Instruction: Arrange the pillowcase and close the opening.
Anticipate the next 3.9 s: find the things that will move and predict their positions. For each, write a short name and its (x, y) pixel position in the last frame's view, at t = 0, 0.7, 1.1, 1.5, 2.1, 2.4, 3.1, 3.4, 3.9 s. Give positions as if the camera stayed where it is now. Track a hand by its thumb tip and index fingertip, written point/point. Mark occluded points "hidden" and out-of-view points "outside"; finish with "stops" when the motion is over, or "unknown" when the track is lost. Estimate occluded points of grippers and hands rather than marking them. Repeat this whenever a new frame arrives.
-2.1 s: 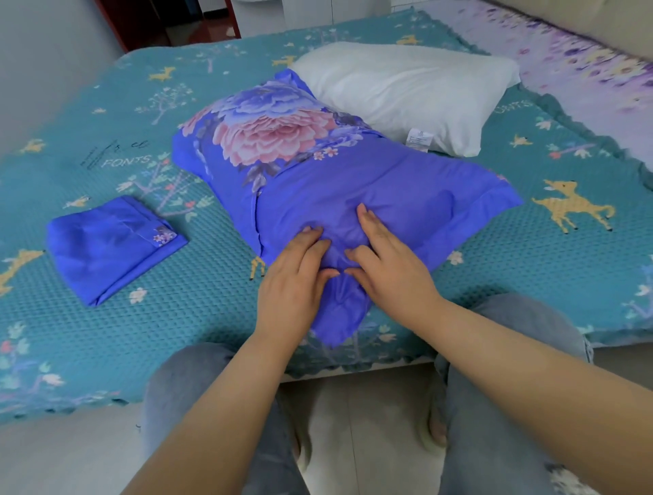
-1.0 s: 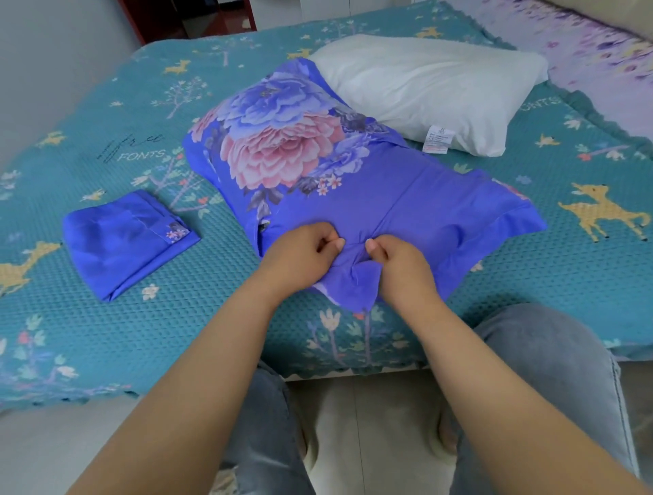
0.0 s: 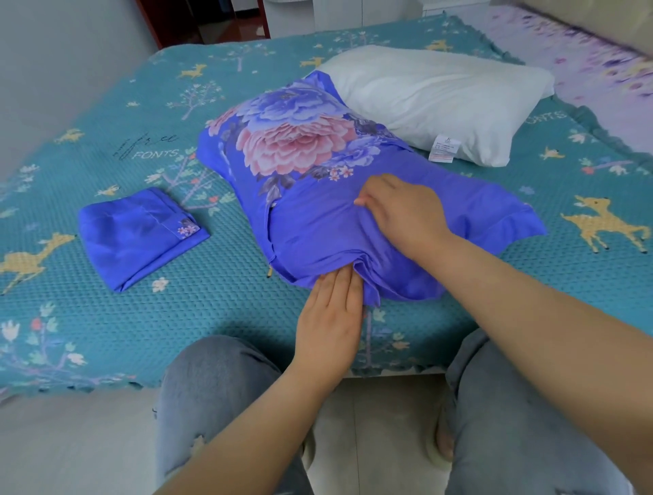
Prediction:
pillow in purple floral case: (342, 184) (340, 174) (337, 181) (332, 187) (335, 195) (338, 202) (349, 219) stops
left hand: (353, 300)/(348, 268) (367, 263)/(362, 222) (350, 331)/(352, 314) (388, 288)/(359, 252) (325, 238)/(306, 244) (318, 261)/(289, 255) (332, 209)/(318, 191) (327, 212)/(322, 196) (323, 207)/(318, 201)
right hand: (356, 198)/(367, 198) (384, 183)/(389, 195) (379, 157)/(385, 167) (372, 172)/(380, 178) (392, 163)/(418, 159) (402, 182)/(437, 190) (354, 194)/(346, 176) (340, 208)/(346, 196) (350, 201)/(360, 194)

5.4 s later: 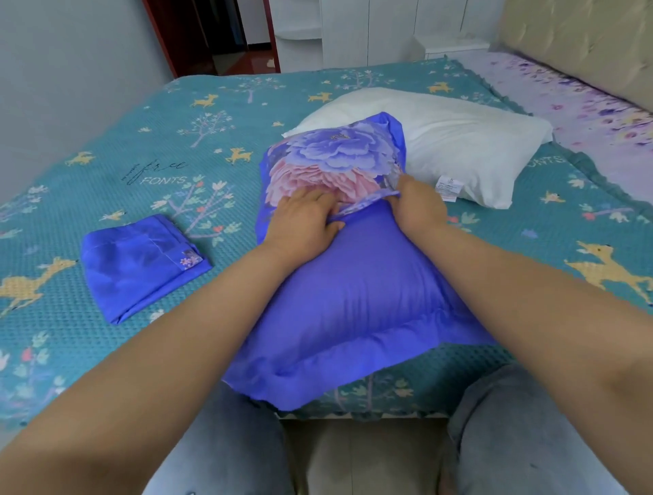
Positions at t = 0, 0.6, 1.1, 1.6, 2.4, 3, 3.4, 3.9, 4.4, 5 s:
pillow in purple floral case: (349, 240) (342, 234) (348, 236) (343, 237) (342, 237) (353, 251) (352, 252) (348, 255) (352, 254) (348, 259)
left hand: (340, 223)/(329, 213) (289, 198)/(291, 194) (286, 222)/(282, 219) (293, 213)/(300, 205) (284, 195)/(285, 185) (266, 235)/(268, 236) (311, 221)/(311, 216) (247, 261)/(244, 247) (300, 217)/(300, 212) (246, 262)/(253, 262)
right hand: (386, 190)/(400, 193) (384, 220)/(394, 211) (366, 205)/(375, 203) (396, 209)/(405, 209) (388, 182)/(380, 170) (440, 231)/(449, 222) (371, 211)/(363, 201) (451, 243)/(447, 233) (397, 211)/(388, 202) (450, 256)/(445, 253)

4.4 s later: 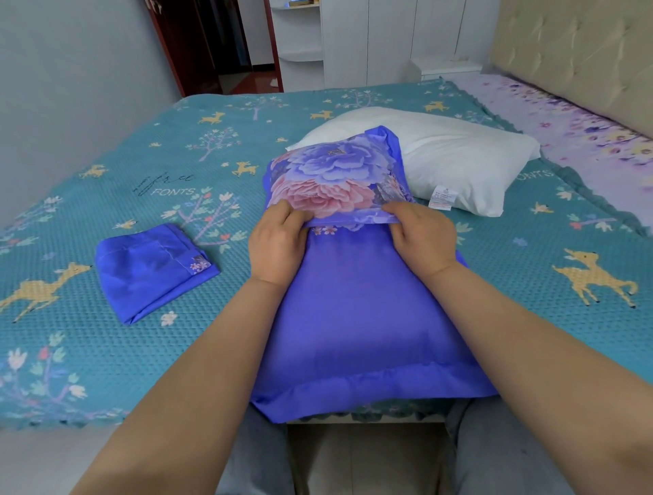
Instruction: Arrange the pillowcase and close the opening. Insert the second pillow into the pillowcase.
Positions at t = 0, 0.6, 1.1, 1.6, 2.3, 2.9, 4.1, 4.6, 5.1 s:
pillow in purple floral case: (352, 257) (350, 265) (352, 267) (347, 263) (384, 240) (366, 249) outside outside (444, 168)
left hand: (305, 223)/(305, 218) (254, 265)/(260, 265) (339, 229)/(334, 207) (269, 248)/(252, 238) (363, 217)/(371, 200) (254, 236)/(224, 221) (471, 96)/(481, 90) (540, 188)/(537, 186) (442, 226)/(431, 226)
right hand: (393, 217)/(385, 209) (443, 260)/(440, 258) (351, 229)/(349, 213) (396, 233)/(402, 243) (434, 276)/(421, 285) (436, 215)/(468, 201) outside outside (500, 230)/(504, 225)

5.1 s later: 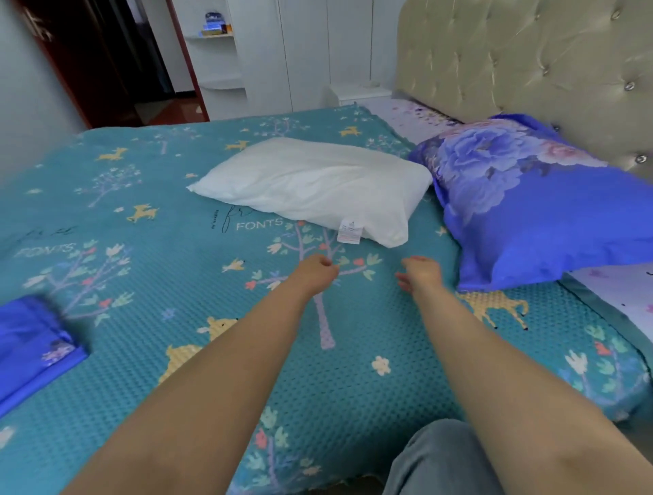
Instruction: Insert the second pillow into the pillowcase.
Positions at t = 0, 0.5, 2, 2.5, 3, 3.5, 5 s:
white pillow: (318, 187) (311, 183) (297, 253) stops
purple floral pillowcase: (33, 349) (33, 349) outside (234, 343) (235, 346) (235, 370) (206, 350)
left hand: (340, 269)/(331, 267) (305, 321)/(283, 289) (37, 355)/(33, 361) (206, 334)/(210, 331) (194, 332)/(198, 329) (182, 336)/(197, 333) outside
right hand: (402, 261)/(406, 256) (368, 219)/(369, 218) (198, 362)/(188, 373) (216, 328)/(219, 323) (196, 349)/(203, 329) (194, 361)/(222, 323) (320, 314)/(316, 306)

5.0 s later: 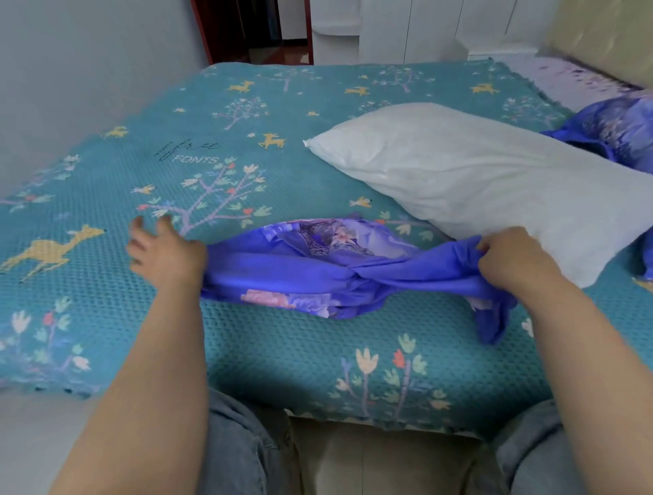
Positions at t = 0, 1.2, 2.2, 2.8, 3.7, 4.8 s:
purple floral pillowcase: (342, 270) (352, 261) (303, 266) (229, 221) (215, 231) (216, 229)
left hand: (193, 242)/(175, 220) (319, 132)/(327, 147) (77, 75)/(70, 96) (48, 141)/(60, 146) (178, 187)/(183, 207) (188, 215)/(187, 214)
right hand: (487, 257)/(475, 250) (323, 308)/(331, 255) (326, 274)/(312, 231) (259, 192)/(283, 183) (315, 251)/(323, 265) (298, 230)/(308, 237)

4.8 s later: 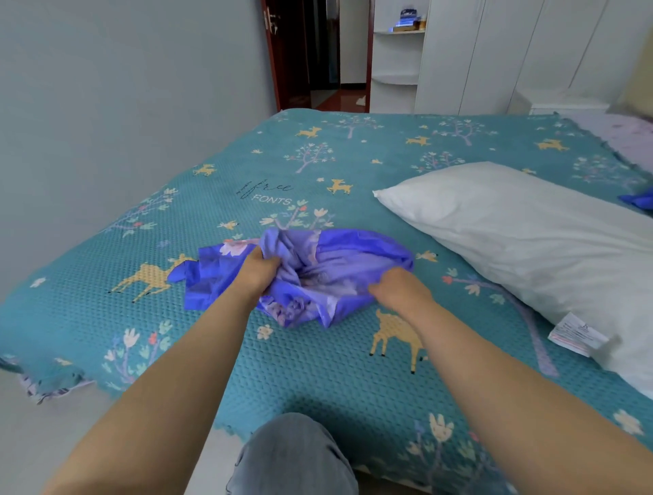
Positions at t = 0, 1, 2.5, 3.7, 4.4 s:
white pillow: (541, 250) outside outside outside (627, 329)
purple floral pillowcase: (301, 276) (283, 279) stops
left hand: (281, 262)/(279, 260) (462, 295)/(466, 218) (515, 410)/(514, 411) (458, 428)/(475, 334) (463, 352)/(449, 336)
right hand: (378, 286)/(385, 292) outside outside (485, 369)/(504, 361) (465, 373)/(469, 337)

